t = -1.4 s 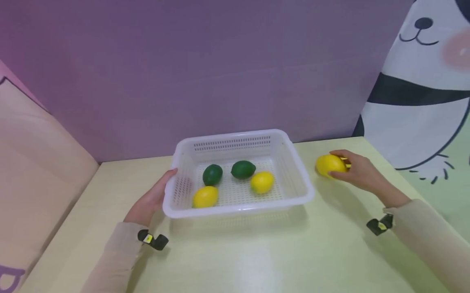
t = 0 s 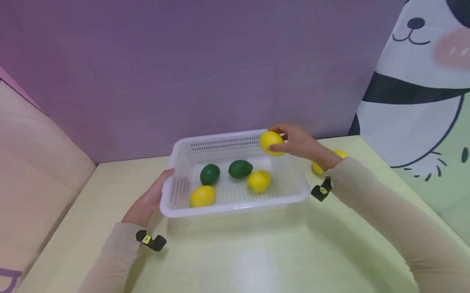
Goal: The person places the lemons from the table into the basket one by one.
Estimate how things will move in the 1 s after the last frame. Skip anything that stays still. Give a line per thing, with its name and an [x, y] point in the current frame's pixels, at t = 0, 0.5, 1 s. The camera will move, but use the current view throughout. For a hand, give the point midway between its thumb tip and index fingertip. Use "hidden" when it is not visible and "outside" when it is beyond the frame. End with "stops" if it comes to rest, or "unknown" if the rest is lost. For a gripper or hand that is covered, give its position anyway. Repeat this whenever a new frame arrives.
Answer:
yellow lemon: [272, 143] [256, 137] [238, 143]
right hand: [270, 141] [252, 135] [236, 140]

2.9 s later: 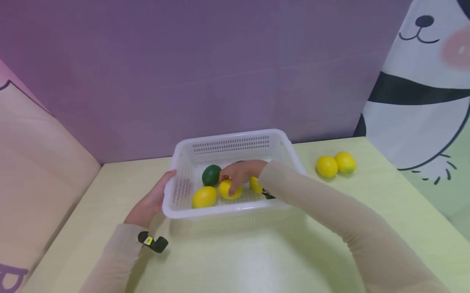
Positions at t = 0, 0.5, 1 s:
right hand: [225, 190] [230, 183] [234, 170]

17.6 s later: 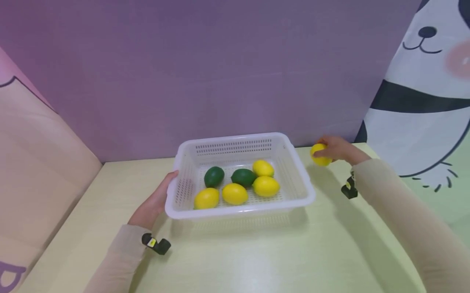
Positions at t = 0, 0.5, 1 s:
yellow lemon: [321, 155] [317, 147] [312, 138]
right hand: [316, 151] [311, 143] [306, 135]

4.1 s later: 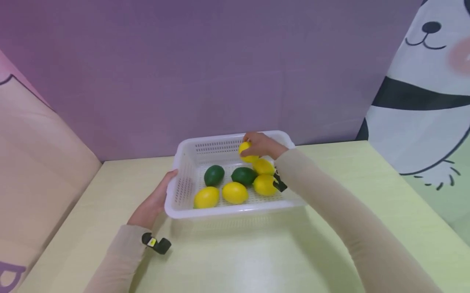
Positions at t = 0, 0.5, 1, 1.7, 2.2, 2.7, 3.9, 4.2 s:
yellow lemon: hidden [239, 155] [235, 158] [229, 164] [230, 167] [231, 170] stops

